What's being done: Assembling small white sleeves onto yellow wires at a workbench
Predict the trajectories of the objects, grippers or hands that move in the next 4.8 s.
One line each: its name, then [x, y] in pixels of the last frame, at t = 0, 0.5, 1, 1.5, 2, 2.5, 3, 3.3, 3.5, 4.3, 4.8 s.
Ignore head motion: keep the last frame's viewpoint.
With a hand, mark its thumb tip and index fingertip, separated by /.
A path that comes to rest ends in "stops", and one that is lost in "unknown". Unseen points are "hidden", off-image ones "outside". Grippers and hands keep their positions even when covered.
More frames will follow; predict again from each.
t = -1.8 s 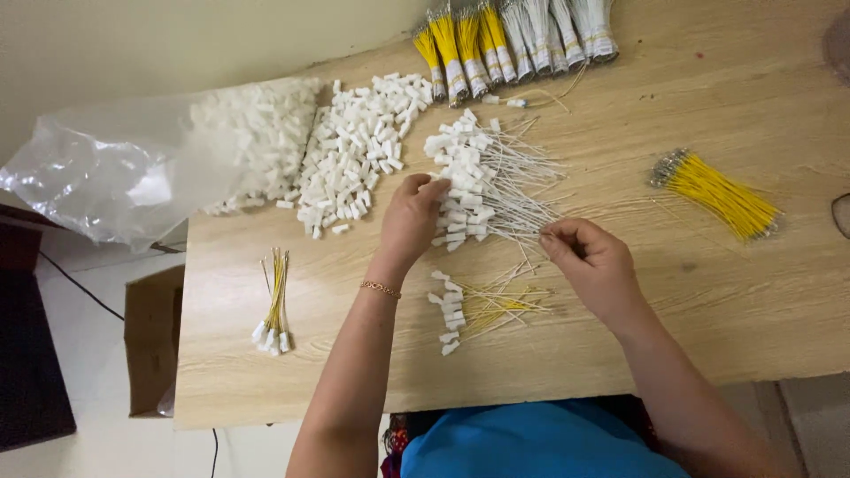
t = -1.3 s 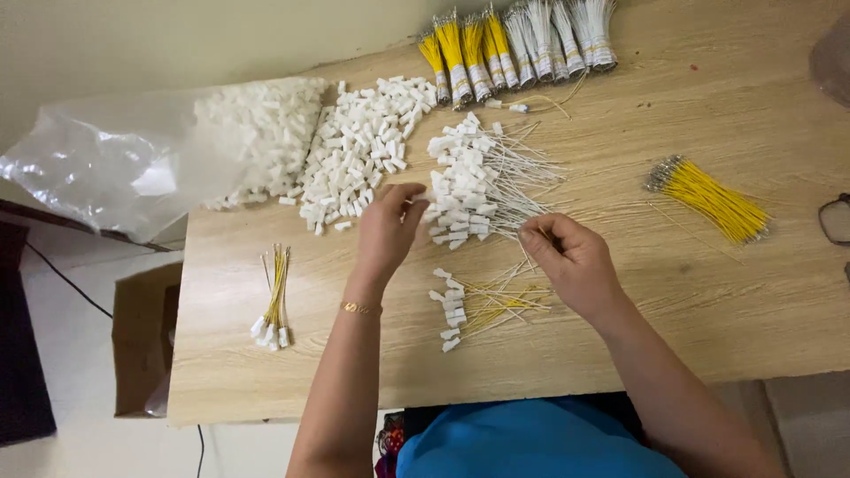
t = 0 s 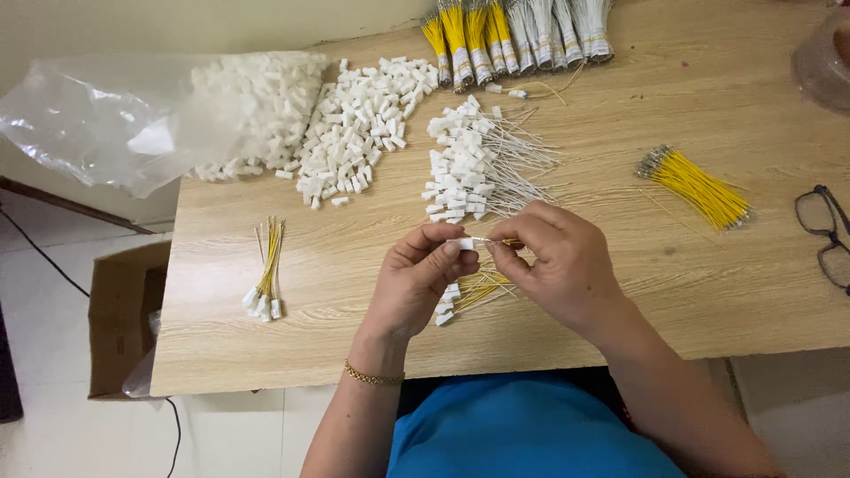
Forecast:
white sleeve on white wire: hidden hidden hidden hidden hidden [445, 201] [453, 231] [458, 233] [459, 234] [465, 239] [453, 237]
single yellow wire: hidden hidden hidden hidden hidden [519, 212] [503, 228] [502, 232] [500, 237] [494, 240] [478, 239]
left hand: [456, 247]/[460, 233] [462, 244]/[468, 231] [464, 246]/[468, 234] [466, 247]/[465, 237] [460, 202]/[463, 185] [452, 205]/[451, 193] [460, 238]/[456, 222] [457, 236]/[455, 223] [458, 237]/[455, 222] [466, 240]/[465, 227] [456, 238]/[453, 223]
right hand: [490, 238]/[492, 240] [495, 243]/[497, 246] [495, 244]/[496, 240] [484, 253]/[485, 247] [511, 235]/[501, 223] [511, 222]/[504, 205] [491, 230]/[488, 222] [495, 230]/[490, 232] [492, 237]/[488, 237] [489, 239]/[489, 237] [471, 240]/[470, 237]

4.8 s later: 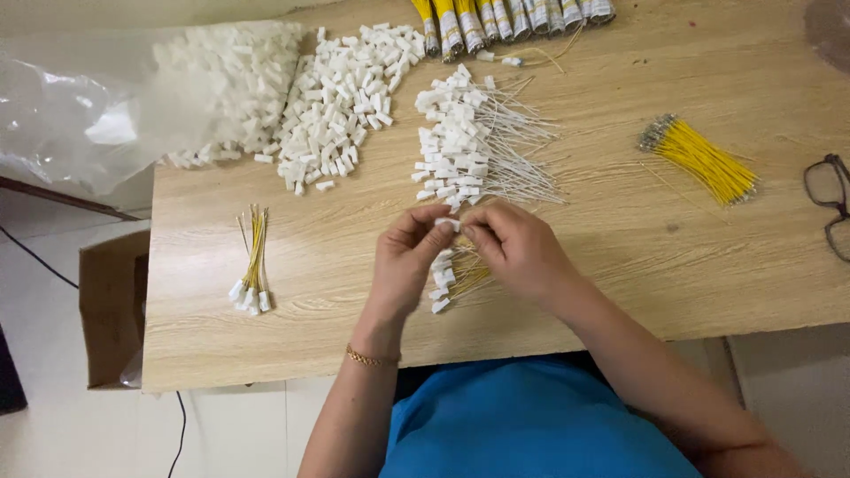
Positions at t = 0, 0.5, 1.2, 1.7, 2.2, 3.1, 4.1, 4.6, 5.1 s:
bunch of yellow and white wires with sleeves: [462, 275] [455, 261] [350, 294] [275, 252] [279, 266] stops
handful of yellow wires: hidden hidden hidden hidden [686, 142] [721, 133] [765, 121] outside [812, 100]
left hand: [451, 226]/[447, 209] [452, 273]/[436, 237] [354, 289]/[359, 282] [278, 255]/[281, 250] [596, 237]/[612, 214] [684, 221]/[695, 173] [707, 225]/[705, 161] [701, 223]/[702, 165] [674, 141]/[695, 137]
right hand: [467, 228]/[466, 224] [477, 272]/[473, 246] [482, 256]/[488, 255] [611, 182]/[614, 173] [689, 148]/[697, 143] [715, 136]/[717, 134] [763, 112]/[745, 123] outside/[846, 71] [831, 72]/[793, 78]

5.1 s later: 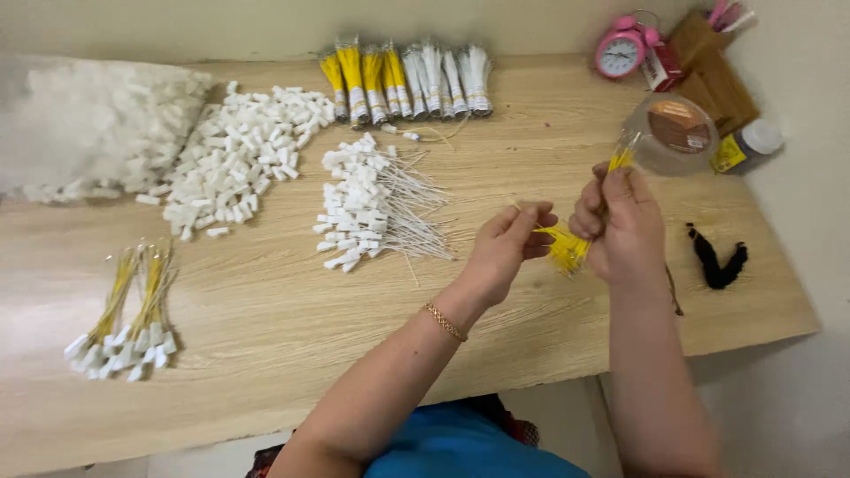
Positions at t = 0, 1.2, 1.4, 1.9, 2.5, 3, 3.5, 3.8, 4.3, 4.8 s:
handful of yellow wires: [610, 186] [438, 250] [418, 272] [422, 287] [457, 264] [451, 259] [457, 249] [432, 257] [418, 269] [420, 272]
white sleeve on white wire: hidden hidden hidden hidden hidden hidden [368, 169] [376, 246] [374, 276] [380, 286]
left hand: [529, 209]/[544, 207] [401, 278]/[405, 249] [337, 243]/[352, 210] [326, 243]/[328, 234] [380, 228]/[373, 209] [374, 191]/[379, 178] [370, 179]/[371, 171] [376, 256]/[382, 239] [368, 271]/[376, 271] [375, 278]/[381, 281]
right hand: [617, 169]/[598, 170] [427, 250]/[427, 270] [409, 270]/[408, 279] [406, 299]/[401, 295] [446, 255]/[441, 263] [437, 254]/[430, 259] [433, 247]/[434, 250] [407, 252]/[411, 264] [398, 262]/[396, 275] [396, 275]/[405, 281]

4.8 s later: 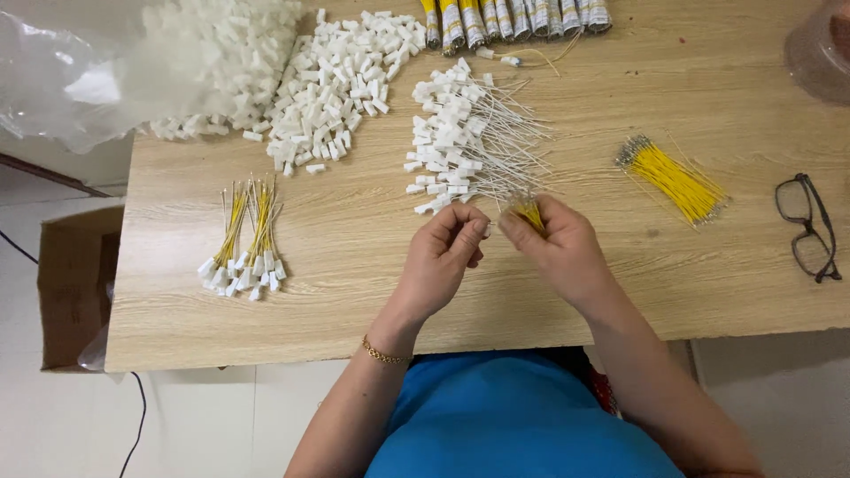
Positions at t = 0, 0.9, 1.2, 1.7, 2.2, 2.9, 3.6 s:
handful of yellow wires: [533, 216] [521, 227] [523, 225] [510, 235] [577, 195] [589, 180] [530, 199]
white sleeve on white wire: [483, 230] [472, 226] [476, 231] [478, 238] [435, 251] [447, 257] [447, 257]
left hand: [480, 221]/[485, 225] [461, 215]/[466, 216] [466, 220]/[468, 220] [472, 230]/[471, 233] [451, 245]/[448, 242] [459, 143]/[464, 127] [459, 197]/[460, 176]
right hand: [506, 218]/[514, 225] [493, 230]/[495, 228] [490, 234]/[504, 233] [492, 236]/[496, 240] [557, 179]/[544, 193] [566, 174]/[571, 181] [507, 198]/[516, 213]

